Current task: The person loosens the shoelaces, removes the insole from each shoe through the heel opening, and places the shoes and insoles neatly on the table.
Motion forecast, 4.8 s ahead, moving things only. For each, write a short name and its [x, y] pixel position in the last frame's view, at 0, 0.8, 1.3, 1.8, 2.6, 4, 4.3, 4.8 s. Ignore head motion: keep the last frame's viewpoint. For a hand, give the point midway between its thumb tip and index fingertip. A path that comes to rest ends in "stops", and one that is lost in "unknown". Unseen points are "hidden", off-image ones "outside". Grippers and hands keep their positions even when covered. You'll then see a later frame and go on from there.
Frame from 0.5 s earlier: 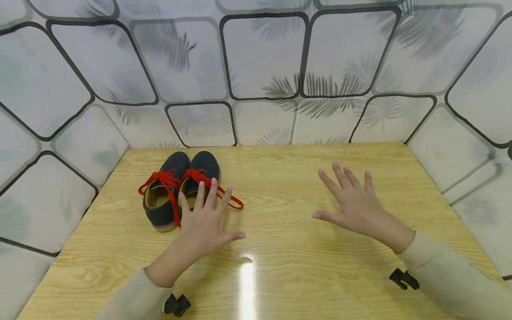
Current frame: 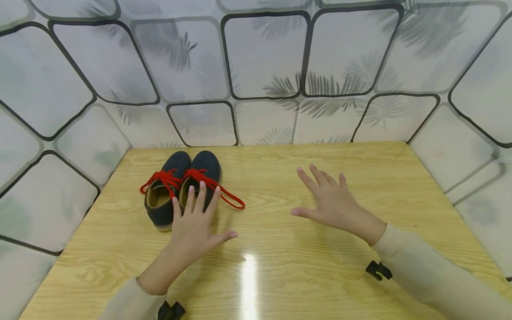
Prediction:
navy shoe with red laces: [202, 183] [202, 183] [202, 183] [202, 183] [202, 183] [205, 186] [212, 188] [222, 188]
red shoelace: [200, 177] [200, 177] [200, 177] [200, 177] [200, 177] [206, 174] [210, 175] [222, 174]
left hand: [229, 209] [203, 206] [183, 205] [169, 206] [181, 204] [191, 203] [199, 204] [210, 204]
right hand: [295, 190] [269, 187] [254, 187] [237, 189] [216, 192] [215, 194] [222, 194] [233, 195]

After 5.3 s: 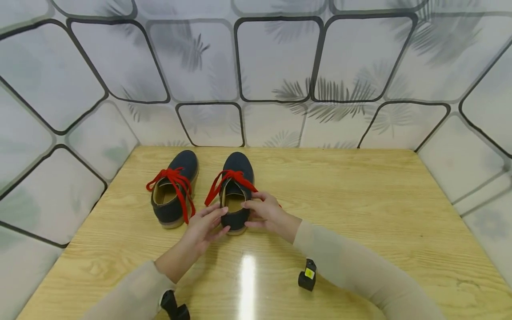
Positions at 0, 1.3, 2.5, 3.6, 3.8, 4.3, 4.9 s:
navy shoe with red laces: [237, 192] [265, 195] [278, 199] [293, 210] stops
red shoelace: [235, 176] [265, 179] [279, 183] [294, 194] stops
left hand: [222, 206] [251, 206] [266, 209] [282, 221] stops
right hand: [245, 198] [276, 204] [291, 208] [308, 220] [309, 221] [308, 222] [312, 225]

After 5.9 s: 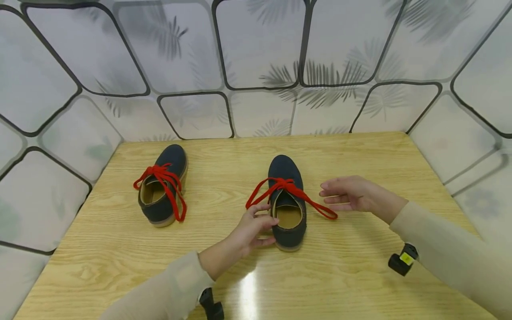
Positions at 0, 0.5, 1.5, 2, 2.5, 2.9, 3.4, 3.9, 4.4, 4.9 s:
right hand: [320, 185] [305, 186] [302, 186] [296, 183] [296, 187] [301, 183] [299, 175] [309, 159] [316, 153] [316, 164]

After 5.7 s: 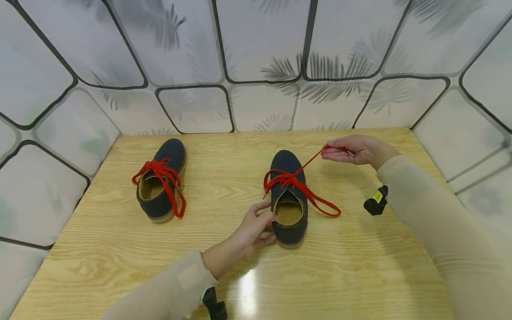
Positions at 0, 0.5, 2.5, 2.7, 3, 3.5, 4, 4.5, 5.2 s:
red shoelace: [290, 179] [291, 178] hidden hidden hidden [301, 187] stops
right hand: [325, 145] [335, 131] unknown

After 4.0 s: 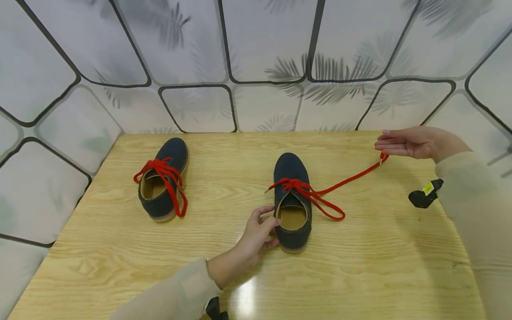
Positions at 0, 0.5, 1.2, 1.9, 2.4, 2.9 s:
right hand: [381, 135] [354, 141] [314, 157] [279, 177] [278, 176] [288, 143]

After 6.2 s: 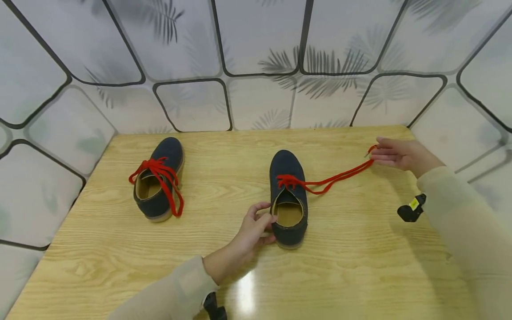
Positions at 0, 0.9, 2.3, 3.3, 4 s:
navy shoe with red laces: [288, 198] [281, 189] stops
red shoelace: [326, 183] [326, 183] [311, 182] stops
left hand: [273, 210] [266, 201] stops
right hand: [373, 141] [316, 151] [284, 175] [293, 171] [293, 169]

